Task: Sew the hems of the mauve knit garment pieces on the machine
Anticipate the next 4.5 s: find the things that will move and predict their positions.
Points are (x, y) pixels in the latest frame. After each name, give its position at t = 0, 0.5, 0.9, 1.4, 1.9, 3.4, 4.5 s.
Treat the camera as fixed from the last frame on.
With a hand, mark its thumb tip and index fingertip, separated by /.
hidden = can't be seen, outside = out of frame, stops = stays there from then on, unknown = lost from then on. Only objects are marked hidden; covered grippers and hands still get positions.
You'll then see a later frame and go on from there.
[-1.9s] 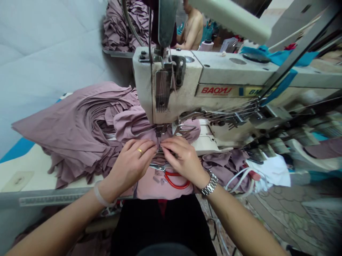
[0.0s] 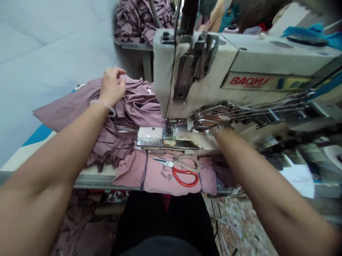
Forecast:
mauve knit garment piece: hidden (140, 84) (142, 108) (148, 117) (144, 118) (143, 123) (146, 121)
left hand: (127, 80)/(126, 76) (135, 70)/(128, 71) (125, 104)/(129, 103) (139, 115)/(136, 122) (108, 129)/(107, 129) (159, 151)/(168, 141) (166, 149)/(168, 141)

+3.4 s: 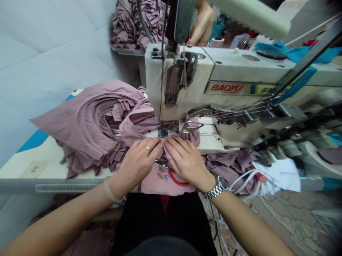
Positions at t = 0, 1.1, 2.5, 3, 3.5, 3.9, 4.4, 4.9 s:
mauve knit garment piece: (140, 126) (143, 124) (145, 118) (145, 118) hidden hidden hidden hidden
mauve knit garment piece: hidden hidden hidden hidden (139, 110) (139, 126) (140, 126) (145, 127)
left hand: (155, 152)/(163, 143) (162, 150)/(163, 142) (136, 93)/(130, 96) unknown
right hand: (169, 157)/(165, 143) (168, 145)/(163, 140) unknown

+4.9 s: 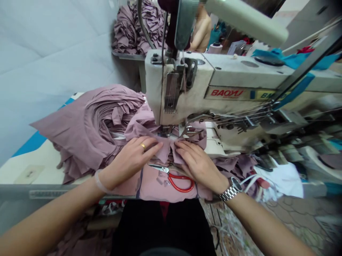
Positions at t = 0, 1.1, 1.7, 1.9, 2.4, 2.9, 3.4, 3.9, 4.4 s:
red-handled scissors: (172, 174) (172, 174) (198, 192) (192, 184) (186, 183) (184, 183) (185, 185) (183, 184) (165, 176)
left hand: (152, 154)/(163, 145) (147, 158)/(160, 151) (160, 168)/(165, 172) (162, 165)/(167, 172) (163, 171)/(170, 179) (167, 174)/(162, 185) (164, 166)/(162, 173) (162, 166)/(158, 176) (136, 143)/(141, 135)
right hand: (180, 160)/(174, 151) (186, 182)/(177, 170) (190, 200)/(193, 190) (183, 193)/(187, 181) (176, 198)/(186, 183) (175, 199)/(188, 186) (176, 195)/(183, 183) (173, 195)/(187, 188) (172, 185)/(171, 177)

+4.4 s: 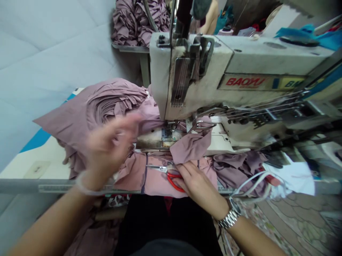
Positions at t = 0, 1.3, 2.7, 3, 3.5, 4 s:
left hand: (141, 139)/(145, 131) (159, 151)/(167, 141) (160, 151)/(168, 143) (164, 149)/(167, 142) (158, 144)/(167, 137) (157, 144)/(167, 136)
right hand: (177, 181)/(176, 173) (175, 153)/(168, 141) (175, 150)/(170, 142) (173, 147)/(168, 140) (174, 138)/(170, 136) (177, 142)/(168, 136)

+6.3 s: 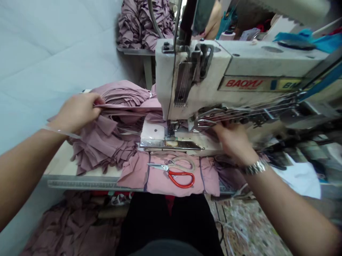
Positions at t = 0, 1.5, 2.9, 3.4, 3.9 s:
mauve knit garment piece: (136, 109) (149, 124) (147, 123) (147, 122) (148, 119)
left hand: (109, 111)/(109, 109) (152, 152)/(160, 146) (161, 152)/(169, 140) (162, 152)/(170, 140) (164, 148)/(169, 137)

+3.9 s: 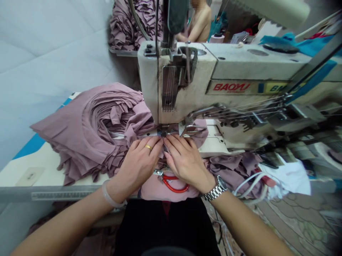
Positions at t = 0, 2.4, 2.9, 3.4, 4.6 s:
mauve knit garment piece: (140, 124) (146, 117) (146, 117) (146, 117) hidden
mauve knit garment piece: hidden hidden hidden (132, 109) (138, 126)
left hand: (157, 153)/(162, 141) (123, 88)/(118, 88) unknown

